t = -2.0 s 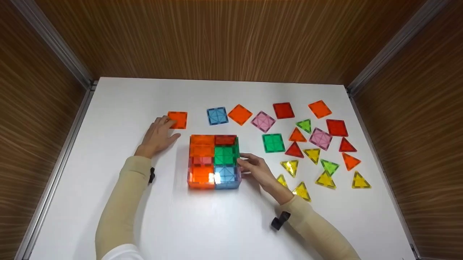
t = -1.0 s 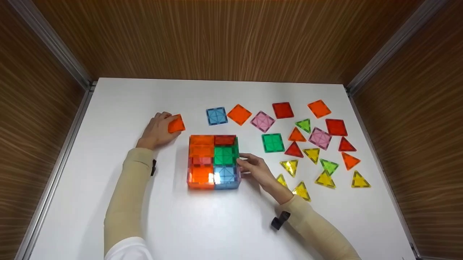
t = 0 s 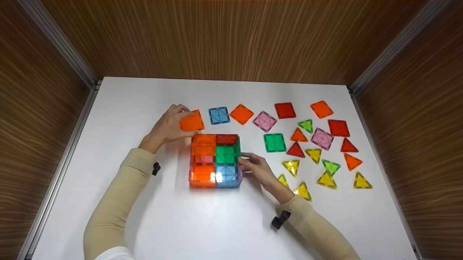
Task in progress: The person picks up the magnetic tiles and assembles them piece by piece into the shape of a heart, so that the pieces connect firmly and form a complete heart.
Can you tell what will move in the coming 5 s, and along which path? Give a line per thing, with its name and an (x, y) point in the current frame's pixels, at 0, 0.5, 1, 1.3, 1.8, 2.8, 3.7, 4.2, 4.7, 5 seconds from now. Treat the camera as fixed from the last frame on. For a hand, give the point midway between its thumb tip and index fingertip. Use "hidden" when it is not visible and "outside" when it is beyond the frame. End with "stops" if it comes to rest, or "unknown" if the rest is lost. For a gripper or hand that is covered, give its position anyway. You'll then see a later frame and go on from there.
multicolored magnetic tile box: (216, 161) (216, 161) (216, 161) (216, 161) (216, 161) (199, 160) stops
orange square tile: (192, 121) (221, 135) (229, 145) (229, 145) (227, 145) (210, 144) stops
blue square tile: (219, 116) (219, 116) (219, 116) (219, 116) (219, 116) (219, 116) (219, 115) (223, 125) (229, 133) (228, 134)
left hand: (201, 122) (229, 136) (237, 146) (236, 147) (224, 144) (186, 145) stops
right hand: (243, 155) (243, 155) (243, 155) (243, 155) (242, 154) (229, 145) (225, 127) (231, 138) (233, 141) (228, 135)

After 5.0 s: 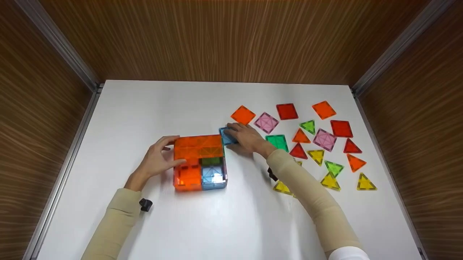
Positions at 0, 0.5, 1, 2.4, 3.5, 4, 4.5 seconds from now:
blue square tile: (229, 136) (236, 141) (244, 140) (213, 170) stops
right hand: (230, 137) (236, 143) (243, 142) (212, 173) (241, 121) (245, 118) (246, 121)

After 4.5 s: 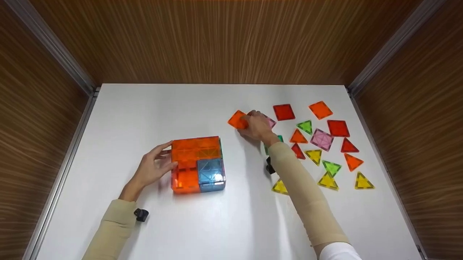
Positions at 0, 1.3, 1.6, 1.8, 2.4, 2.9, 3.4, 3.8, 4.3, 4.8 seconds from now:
multicolored magnetic tile box: (198, 165) (198, 166) (197, 165) (197, 165) (196, 165) (196, 165) (198, 165) (198, 165) (183, 158) (166, 149)
orange square tile: (208, 147) (208, 147) (208, 147) (208, 147) (208, 147) (208, 147) (208, 147) (208, 147) (195, 141) (178, 132)
blue square tile: (211, 170) (211, 170) (211, 170) (211, 170) (211, 170) (211, 170) (211, 170) (211, 172) (195, 163) (177, 154)
orange square tile: (239, 120) (209, 149) (197, 164) (190, 170) (185, 172) (185, 173) (185, 173) (185, 172) (170, 164) (153, 154)
left hand: (180, 152) (177, 154) (177, 154) (177, 154) (176, 153) (177, 153) (180, 154) (181, 157) (166, 149) (148, 140)
right hand: (244, 123) (216, 154) (206, 168) (201, 174) (193, 179) (196, 176) (219, 168) (224, 170) (208, 163) (190, 154)

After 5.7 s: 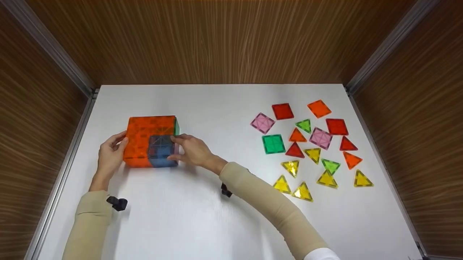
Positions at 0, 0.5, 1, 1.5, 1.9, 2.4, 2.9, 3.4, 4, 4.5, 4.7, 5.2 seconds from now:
yellow triangle tile: (282, 185) (282, 185) (282, 185) (282, 185) (281, 185) (277, 183) (250, 175) (223, 169) (211, 167) stops
left hand: (132, 133) (158, 144) (175, 151) (173, 152) (173, 152) (173, 152) (173, 152) (173, 152) (176, 152) (213, 163) (218, 165) (219, 165)
right hand: (174, 147) (195, 147) (235, 149) (271, 166) (281, 181) (280, 183) (254, 174) (228, 169) (218, 167) (257, 164) (276, 164) (296, 168)

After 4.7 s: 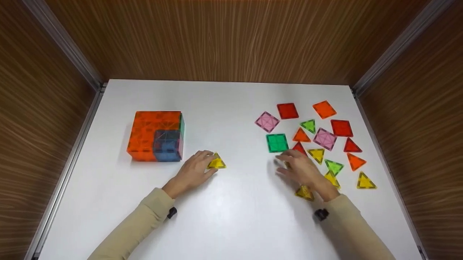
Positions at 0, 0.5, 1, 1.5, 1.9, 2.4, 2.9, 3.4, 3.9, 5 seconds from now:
yellow triangle tile: (295, 165) (293, 166) (278, 166) (251, 163) (234, 160) (228, 159) stops
yellow triangle tile: (305, 193) (305, 193) (305, 193) (305, 193) (305, 193) (305, 193) (305, 193) (305, 192) (301, 190) (246, 167)
right hand: (279, 163) (299, 168) (282, 168) (256, 165) (239, 162) (236, 162) (269, 170) (304, 186) (302, 187) (249, 165)

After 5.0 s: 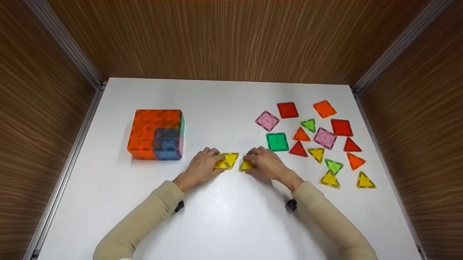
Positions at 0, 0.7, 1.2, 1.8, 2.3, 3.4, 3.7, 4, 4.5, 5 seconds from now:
yellow triangle tile: (222, 163) (224, 160) (224, 153) stops
yellow triangle tile: (231, 159) (233, 157) (232, 150) stops
yellow triangle tile: (247, 165) (242, 160) (241, 153) stops
red triangle tile: (298, 149) (298, 149) (298, 149) (298, 149) (298, 150) (239, 175) (239, 175) (239, 175) (240, 177) (234, 177)
left hand: (229, 162) (231, 159) (230, 153) (224, 156) (224, 156) (223, 156) (227, 159) (238, 171) (245, 178) (238, 179)
right hand: (249, 164) (244, 159) (244, 153) (279, 150) (301, 150) (245, 177) (255, 176) (289, 172) (330, 180) (325, 182)

